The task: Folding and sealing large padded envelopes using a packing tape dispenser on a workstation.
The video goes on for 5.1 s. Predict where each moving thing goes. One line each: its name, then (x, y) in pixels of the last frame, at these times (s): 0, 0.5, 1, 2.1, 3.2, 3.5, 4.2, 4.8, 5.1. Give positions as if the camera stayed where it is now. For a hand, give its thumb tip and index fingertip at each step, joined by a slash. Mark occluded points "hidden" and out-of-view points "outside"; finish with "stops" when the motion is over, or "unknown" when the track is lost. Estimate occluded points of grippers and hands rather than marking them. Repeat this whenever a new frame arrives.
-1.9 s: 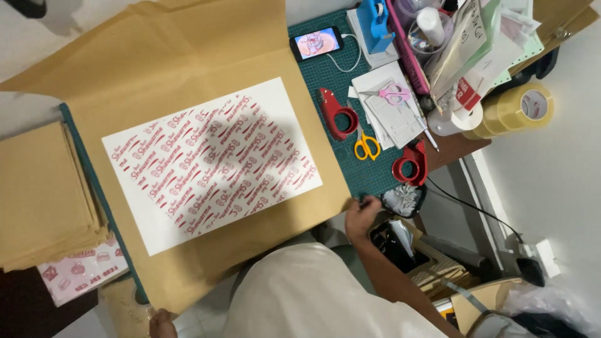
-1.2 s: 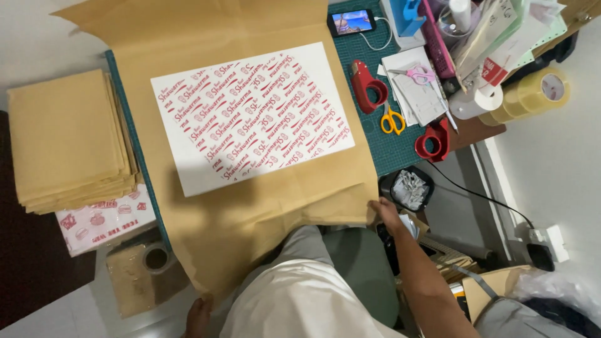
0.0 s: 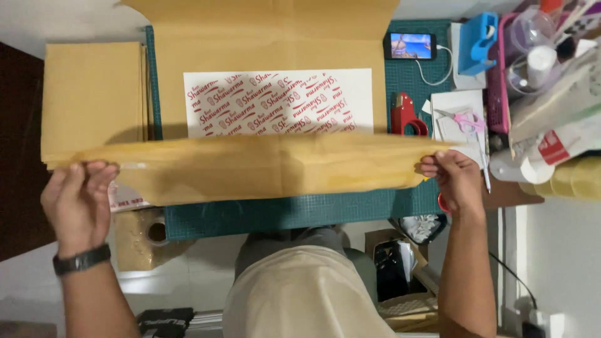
large brown kraft wrapping paper: (272, 131) (277, 116) (269, 114) (277, 112) (272, 111) (274, 111) (278, 104) stops
left hand: (83, 164)/(89, 160) (133, 109)/(130, 123) (142, 108)/(138, 115) (273, 73)/(274, 70) (271, 76)/(272, 74) (270, 76)/(272, 74) (287, 137)/(290, 112) (298, 148)/(302, 122) (299, 147)/(304, 122)
right hand: (436, 156)/(432, 156) (398, 117)/(400, 122) (290, 108)/(293, 79) (282, 99)/(288, 91) (281, 94)/(288, 91) (279, 95)/(286, 89) (284, 94)/(288, 87) (385, 91)/(393, 81) (412, 133)/(423, 125)

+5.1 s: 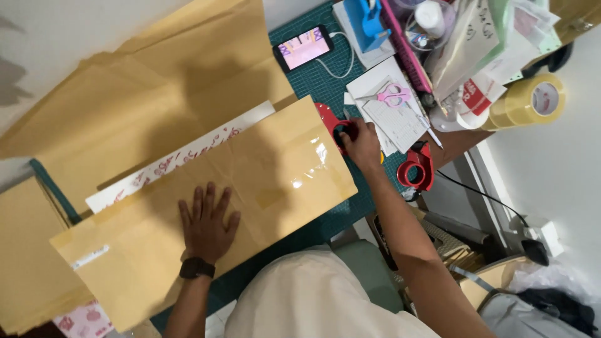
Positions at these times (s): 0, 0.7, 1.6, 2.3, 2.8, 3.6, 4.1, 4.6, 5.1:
large brown kraft wrapping paper: (197, 183) (193, 187) (183, 220) (196, 217) (194, 222) (198, 208) (180, 215) (204, 209) (208, 209)
left hand: (238, 212)/(230, 188) (236, 214)/(227, 189) (220, 235)/(203, 214) (55, 335)/(84, 301) (106, 299)/(100, 287) (77, 286)/(67, 296) (34, 275)/(28, 292) (94, 271)/(72, 283) (96, 272)/(66, 284)
right hand: (344, 134)/(352, 120) (299, 76)/(302, 58) (239, 236)/(242, 237) (260, 241)/(257, 238) (302, 172)/(300, 187) (329, 129)/(334, 131) (315, 93)/(323, 100) (319, 132)/(340, 124) (225, 188)/(237, 194)

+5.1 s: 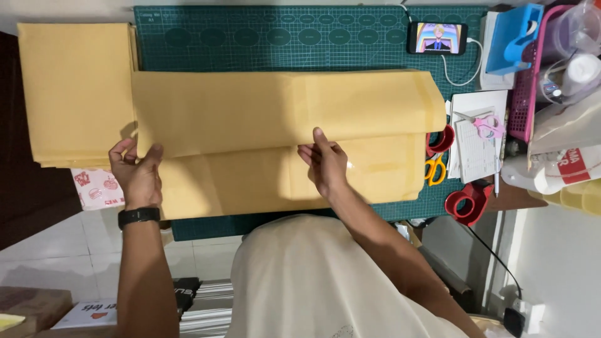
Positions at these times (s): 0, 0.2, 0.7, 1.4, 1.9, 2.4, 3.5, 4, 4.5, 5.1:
left hand: (157, 146)/(126, 143) (166, 151)/(128, 157) (296, 137)/(293, 146) (295, 140)/(291, 146) (246, 140)/(237, 138) (221, 198)/(216, 188) (292, 161)/(289, 158) (291, 158)/(290, 153) (291, 157)/(292, 153) (287, 160)/(291, 151)
right hand: (318, 132)/(318, 143) (316, 136)/(321, 145) (318, 137)/(322, 147) (439, 149)/(434, 149) (310, 138)/(309, 154) (313, 140)/(308, 155) (313, 142)/(313, 152) (313, 144)/(313, 153) (313, 143)/(312, 154) (301, 165)/(302, 150)

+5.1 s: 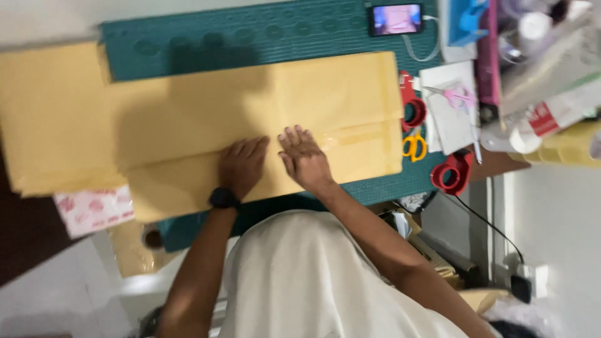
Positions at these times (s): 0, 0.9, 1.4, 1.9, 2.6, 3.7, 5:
large brown kraft wrapping paper: (261, 134) (254, 135) (244, 137) (250, 137) (248, 132) (261, 127) (256, 131)
red tape dispenser with tape roll: (411, 105) (479, 108) (460, 149) (271, 70) (299, 213) (328, 241) (297, 138)
left hand: (265, 149)/(268, 140) (268, 150)/(271, 146) (265, 151)/(271, 144) (261, 151)/(265, 142) (262, 148)/(259, 148) (270, 75)/(269, 64) (283, 220)/(284, 203)
right hand: (278, 150)/(277, 135) (486, 124)/(504, 108) (465, 176)/(450, 145) (257, 77)/(269, 56) (284, 229)/(298, 204) (324, 256)/(335, 232) (289, 168)/(283, 150)

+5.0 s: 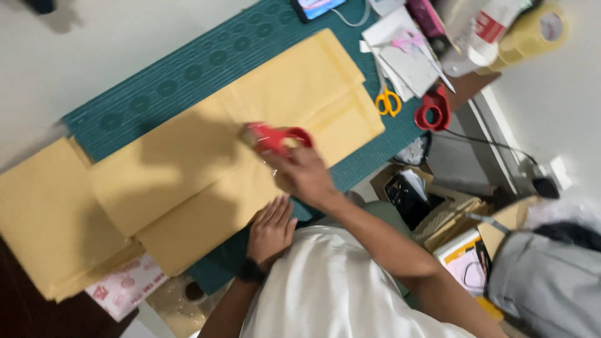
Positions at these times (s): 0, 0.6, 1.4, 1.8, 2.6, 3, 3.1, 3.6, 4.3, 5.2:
large brown kraft wrapping paper: (239, 150) (248, 141) (245, 119) (244, 125) (261, 123) (261, 121) (260, 122) (247, 119) (255, 119) (248, 125)
red tape dispenser with tape roll: (278, 141) (260, 153) stops
left hand: (298, 218)/(292, 203) (338, 102)/(328, 80) (334, 97)/(332, 80) (334, 104)/(325, 100) (344, 108)/(330, 103) (347, 113)/(331, 106) (346, 114)/(331, 107) (343, 108)/(331, 105) (347, 122)/(335, 95) (344, 117)/(330, 118)
right hand: (281, 168)/(268, 154) (334, 57)/(345, 66) (317, 67)/(321, 88) (315, 75)/(320, 78) (369, 141)/(362, 124) (371, 135)/(362, 125) (372, 130)/(364, 125) (346, 124)/(349, 124) (361, 110)/(360, 108) (355, 129)/(344, 124)

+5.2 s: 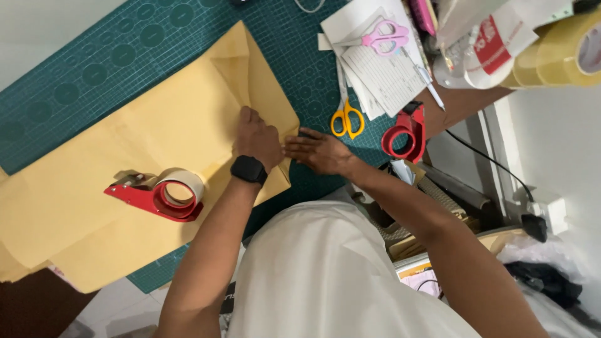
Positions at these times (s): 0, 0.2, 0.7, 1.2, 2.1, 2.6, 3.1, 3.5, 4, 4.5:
large brown kraft wrapping paper: (146, 164) (142, 163) (134, 171) (132, 173) (137, 177) (132, 170) (134, 173) (134, 174) (145, 179) (152, 182)
left hand: (278, 147)/(262, 145) (275, 140)/(263, 142) (273, 143)/(260, 133) (272, 133)/(265, 134) (269, 128)/(264, 104) (260, 132)/(252, 107) (262, 131)/(253, 110) (265, 128)/(252, 106) (264, 130)/(245, 105) (268, 142)/(252, 130)
right hand: (294, 158)/(283, 151) (302, 120)/(292, 105) (235, 68)/(216, 40) (231, 84)/(218, 73) (261, 55)/(231, 86) (232, 53)/(221, 47) (245, 92)/(225, 77) (263, 88)/(248, 72) (297, 137)/(304, 116) (296, 134)/(304, 116)

